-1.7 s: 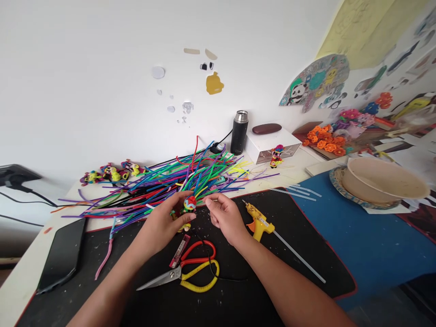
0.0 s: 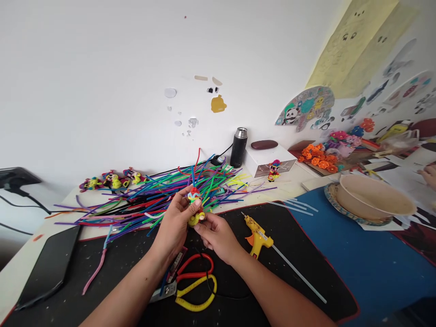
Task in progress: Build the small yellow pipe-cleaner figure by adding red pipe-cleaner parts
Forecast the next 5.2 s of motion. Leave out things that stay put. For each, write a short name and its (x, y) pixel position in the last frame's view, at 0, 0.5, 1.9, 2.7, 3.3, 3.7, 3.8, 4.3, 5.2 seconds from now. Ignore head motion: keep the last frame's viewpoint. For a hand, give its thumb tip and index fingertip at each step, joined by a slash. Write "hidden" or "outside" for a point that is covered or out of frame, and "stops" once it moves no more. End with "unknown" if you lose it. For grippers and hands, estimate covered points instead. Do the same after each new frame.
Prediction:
small yellow pipe-cleaner figure: (196, 208) (186, 220) (180, 228) (182, 229) (181, 231) (182, 227) stops
left hand: (200, 198)/(194, 188) (183, 209)/(188, 195) (178, 201)/(175, 210) (182, 204)/(174, 211) (183, 206)/(174, 212) (181, 199)/(175, 210) (180, 197)/(175, 209) (182, 200)/(177, 209) (178, 198)/(177, 206)
right hand: (193, 224)/(196, 226) (187, 238)/(189, 237) (182, 245)/(182, 243) (181, 246)/(182, 244) (179, 250)/(183, 248) (181, 246)/(183, 246) stops

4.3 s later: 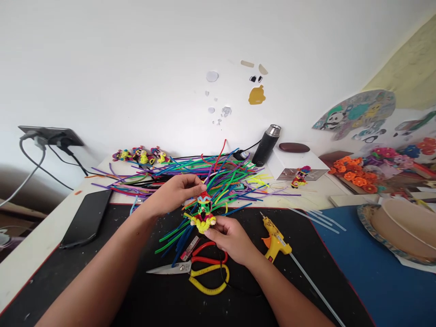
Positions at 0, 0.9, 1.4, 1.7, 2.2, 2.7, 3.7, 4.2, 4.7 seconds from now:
small yellow pipe-cleaner figure: (204, 213) (203, 213) (206, 207) (206, 208) (199, 203) (220, 222) (226, 225) stops
yellow hot glue gun: (276, 239) (276, 239) (276, 239) (276, 239) (276, 239) (276, 241) (294, 230) stops
left hand: (211, 187)/(202, 195) (208, 184)/(203, 191) (209, 211)/(214, 192) (212, 208)/(213, 195) (207, 200)/(205, 187) (227, 224)/(227, 205) (235, 223)/(231, 212) (233, 209)/(227, 208) (218, 165)/(215, 165)
right hand: (202, 230)/(202, 232) (203, 230)/(202, 231) (206, 225)/(206, 228) (203, 225)/(205, 227) (213, 234)/(211, 234) (259, 272)/(256, 258) (249, 217)/(245, 215) (252, 173)/(252, 166) (254, 173)/(251, 174)

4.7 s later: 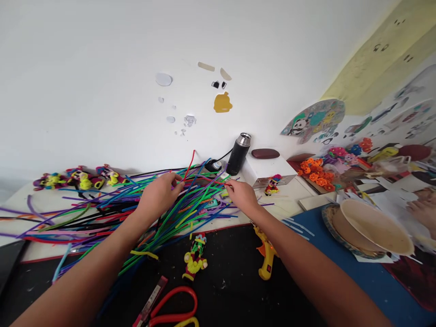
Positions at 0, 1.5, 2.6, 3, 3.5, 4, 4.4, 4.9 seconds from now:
red pipe cleaner: (191, 176) (203, 221) (219, 296) (219, 278) (220, 276) (221, 283) (219, 277) (223, 283)
left hand: (185, 185)/(182, 184) (189, 246)/(187, 241) (185, 251)/(184, 252) (187, 248)/(187, 247) (195, 256)/(187, 253) (196, 283)/(182, 279) (194, 270)/(186, 261) (192, 268)/(188, 261)
right hand: (227, 186)/(225, 187) (211, 219)/(203, 226) (195, 254)/(192, 267) (197, 250)/(192, 259) (198, 251)/(196, 256) (192, 264)/(193, 262) (199, 252)/(197, 251) (197, 254)/(196, 255)

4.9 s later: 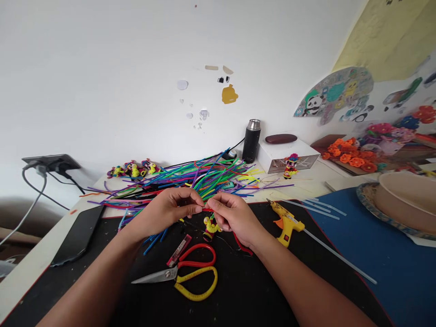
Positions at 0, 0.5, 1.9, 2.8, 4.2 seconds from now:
red pipe cleaner: (233, 233) (206, 208) (206, 205) (207, 203) (204, 201)
left hand: (205, 210)/(203, 210) (202, 201)/(198, 204) (201, 201)/(195, 205) (208, 203)/(202, 206) (201, 194)/(198, 199)
right hand: (208, 199)/(209, 207) (205, 204)/(205, 211) (207, 202)/(209, 210) (206, 202)/(207, 209) (204, 206)/(203, 215)

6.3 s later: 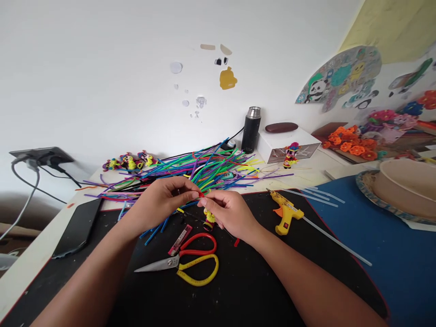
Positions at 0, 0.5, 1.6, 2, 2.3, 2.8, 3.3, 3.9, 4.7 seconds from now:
red pipe cleaner: (203, 195) (204, 198) (199, 202) (203, 201) (210, 201) (210, 199) (212, 201) (214, 198) (211, 203)
left hand: (201, 195)/(199, 198) (200, 199)/(196, 205) (197, 197)/(190, 202) (200, 200)/(192, 207) (205, 199)/(200, 204) (205, 191)/(199, 202) (206, 200)/(200, 206) (209, 194)/(202, 201) (205, 194)/(198, 201)
right hand: (201, 200)/(200, 209) (200, 201)/(202, 211) (200, 204)/(195, 210) (200, 203)/(198, 207) (205, 201)/(205, 209) (210, 197)/(209, 207) (208, 200)/(208, 210) (210, 197)/(209, 207) (206, 202)/(206, 211)

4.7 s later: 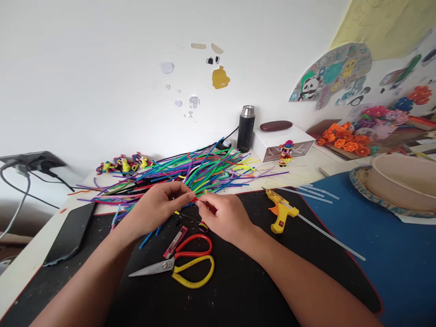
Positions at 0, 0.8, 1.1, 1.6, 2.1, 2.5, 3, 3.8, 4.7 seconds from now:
red pipe cleaner: (205, 203) (207, 202) (205, 200) (206, 205) (207, 201) (205, 203) (206, 204) (198, 191) (180, 172)
left hand: (198, 195)/(192, 203) (202, 192)/(194, 203) (200, 192)/(191, 204) (199, 200)/(191, 206) (204, 197)/(195, 204) (199, 202)/(192, 206) (199, 199)/(194, 204) (195, 191)/(189, 197) (141, 162)/(135, 171)
right hand: (200, 203)/(201, 212) (203, 201)/(207, 213) (202, 200)/(204, 210) (200, 204)/(201, 214) (203, 201)/(204, 209) (201, 204)/(200, 211) (201, 204)/(201, 212) (201, 197)/(199, 206) (201, 193)/(199, 200)

